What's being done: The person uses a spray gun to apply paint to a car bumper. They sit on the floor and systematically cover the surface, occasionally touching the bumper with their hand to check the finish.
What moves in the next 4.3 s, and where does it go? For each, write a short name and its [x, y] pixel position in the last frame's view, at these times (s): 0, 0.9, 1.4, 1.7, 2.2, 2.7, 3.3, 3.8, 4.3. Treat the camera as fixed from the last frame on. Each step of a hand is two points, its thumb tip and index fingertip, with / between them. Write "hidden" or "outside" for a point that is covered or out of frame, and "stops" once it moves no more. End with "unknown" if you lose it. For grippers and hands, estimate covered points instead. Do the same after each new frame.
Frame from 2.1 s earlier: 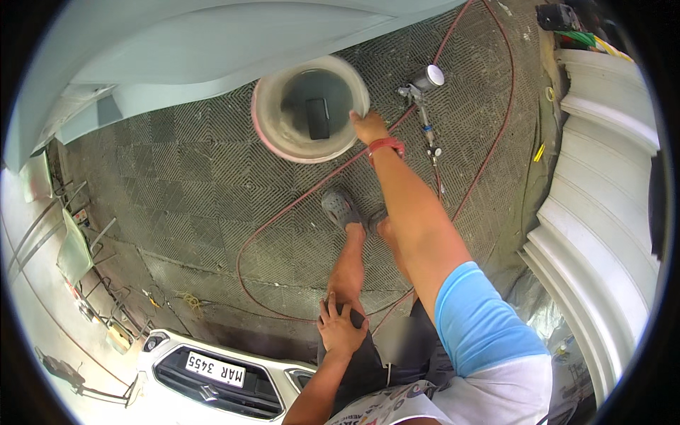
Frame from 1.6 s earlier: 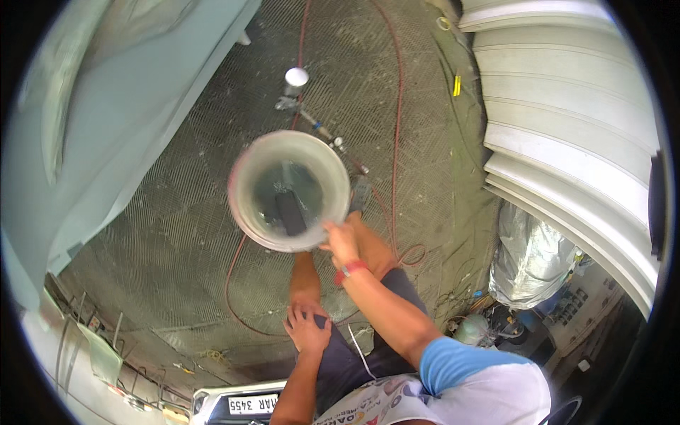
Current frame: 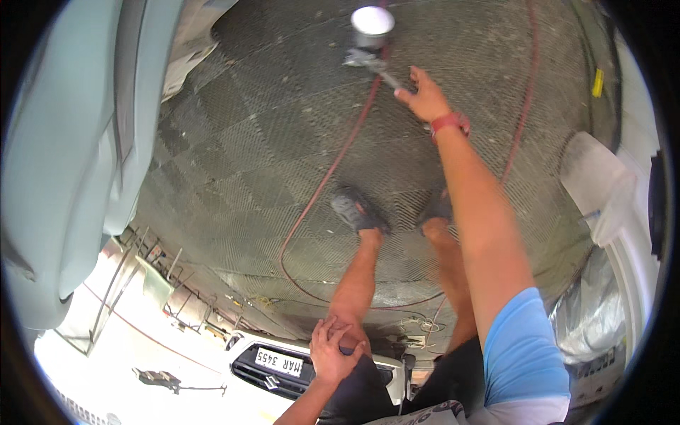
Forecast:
metal spray gun with paint cup: [372, 51] [389, 330] [489, 191] hidden hidden hidden hidden hidden hidden
left hand: [361, 344]/[349, 327] [370, 336]/[359, 320] [409, 304]/[400, 276] [329, 209]/[313, 159] [264, 9]/outside unknown
right hand: [398, 88]/[415, 68] [409, 320]/[396, 302] [412, 219]/[438, 148] [531, 198]/outside unknown

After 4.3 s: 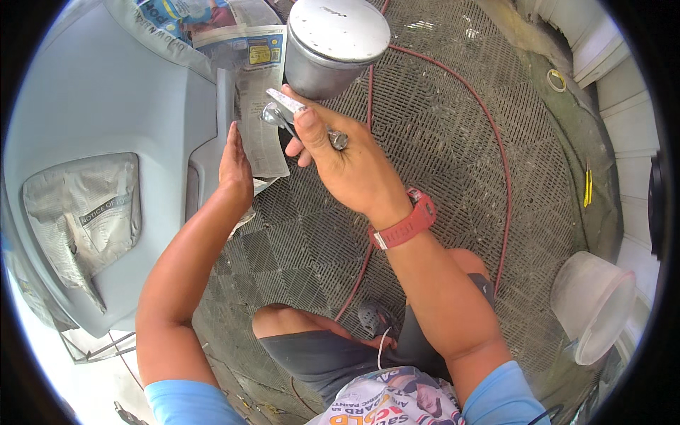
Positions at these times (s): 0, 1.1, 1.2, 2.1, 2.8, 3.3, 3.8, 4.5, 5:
metal spray gun with paint cup: [313, 83] [305, 92] [317, 83] [270, 148] [267, 164] [249, 207] [232, 256] [274, 137] [295, 121]
left hand: [262, 162]/[257, 135] [251, 160]/[248, 141] [280, 157]/[269, 150] [242, 178]/[226, 171] [269, 209]/[228, 192] [256, 233]/[221, 214] [218, 292]/[190, 302] [273, 174]/[247, 139] [251, 102]/[241, 70]
right hand: [290, 117]/[289, 104] [282, 125]/[284, 112] [296, 113]/[294, 102] [267, 170]/[257, 156] [273, 186]/[258, 168] [255, 236]/[243, 210] [245, 289]/[229, 259] [275, 164]/[263, 143] [285, 154]/[271, 129]

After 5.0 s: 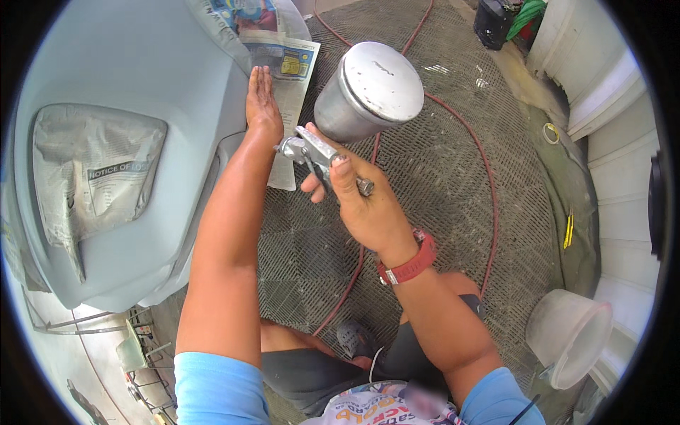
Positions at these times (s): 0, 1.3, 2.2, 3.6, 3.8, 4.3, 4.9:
metal spray gun with paint cup: [340, 130] [349, 127] [306, 150] [303, 153] [296, 162] [310, 154] [315, 149]
left hand: [273, 109]/[270, 77] [274, 80]/[267, 66] [245, 190]/[232, 170] [248, 179]/[268, 156] [238, 148]/[257, 120] [229, 197]/[239, 164] [252, 114]/[262, 89]
right hand: [335, 154]/[309, 134] [356, 146]/[331, 129] [306, 173]/[285, 158] [302, 157]/[287, 158] [296, 154]/[291, 172] [317, 146]/[304, 147] [315, 149]/[297, 156]

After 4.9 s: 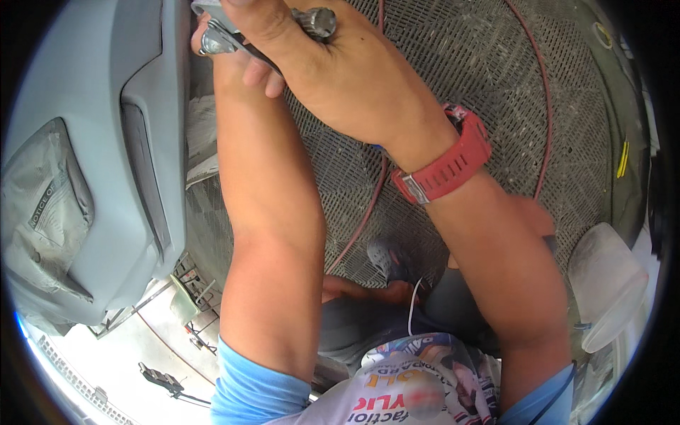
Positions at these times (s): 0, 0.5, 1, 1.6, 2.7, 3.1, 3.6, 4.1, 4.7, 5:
metal spray gun with paint cup: [239, 30] [242, 65] [206, 87] outside [230, 48] outside [249, 3] outside [115, 154] [86, 161]
left hand: [190, 25]/outside [182, 123]/[182, 91] [178, 175]/[172, 145] unknown
right hand: [207, 29]/[230, 52] [176, 82]/[210, 84] [179, 142]/[209, 121] outside/[246, 2] [228, 91]/[217, 66] [277, 9]/[252, 12] [254, 20]/[241, 20] outside/[249, 13] [125, 271]/[137, 138] [88, 276]/[117, 137]

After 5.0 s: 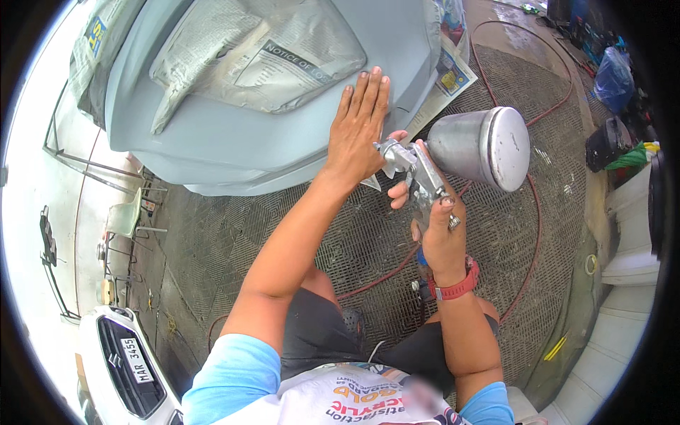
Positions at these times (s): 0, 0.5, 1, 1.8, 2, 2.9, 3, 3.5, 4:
metal spray gun with paint cup: [444, 163] [361, 178] [332, 196] [356, 179] [373, 178] [405, 196] [416, 196] [442, 192] [399, 203]
left hand: [398, 136]/[382, 81] [285, 168]/[273, 122] [193, 164]/[158, 146] [299, 169]/[267, 127] [360, 165]/[346, 112] [341, 176]/[293, 169] [370, 171]/[323, 157] [409, 169]/[383, 129] [283, 210]/[260, 184]
right hand: [447, 198]/[416, 148] [355, 220]/[338, 169] [328, 241]/[314, 187] [355, 223]/[337, 172] [375, 218]/[357, 164] [407, 231]/[386, 183] [414, 232]/[393, 182] [444, 222]/[422, 176] [394, 236]/[376, 194]

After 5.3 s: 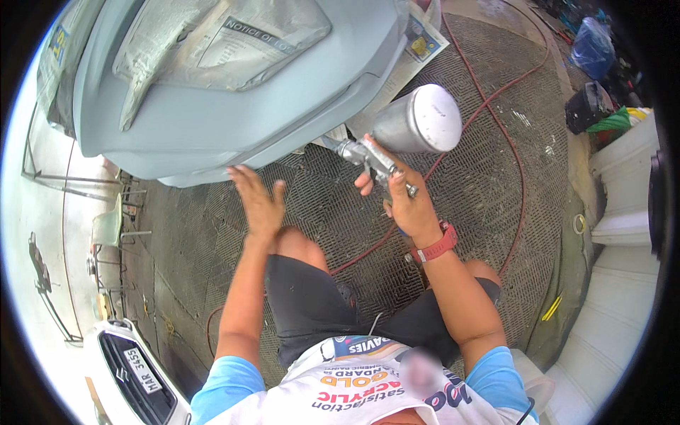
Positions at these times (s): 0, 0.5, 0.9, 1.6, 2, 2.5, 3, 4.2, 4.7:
metal spray gun with paint cup: [393, 140] [460, 123] [485, 131] [463, 136] [378, 153] [299, 198] [276, 203] [184, 225] [181, 217]
left hand: [278, 184]/[240, 166] [365, 124]/[364, 76] [385, 100]/[398, 64] [396, 67]/[389, 55] [329, 130]/[329, 118] [211, 192]/[230, 163] [200, 182]/[217, 149] [193, 165]/[169, 156] [212, 176]/[189, 152]
right hand: [393, 171]/[367, 140] [464, 141]/[435, 112] [486, 149]/[458, 114] [464, 154]/[436, 127] [381, 178]/[356, 150] [300, 223]/[286, 197] [265, 234]/[282, 194] [168, 253]/[206, 204] [168, 245]/[200, 200]

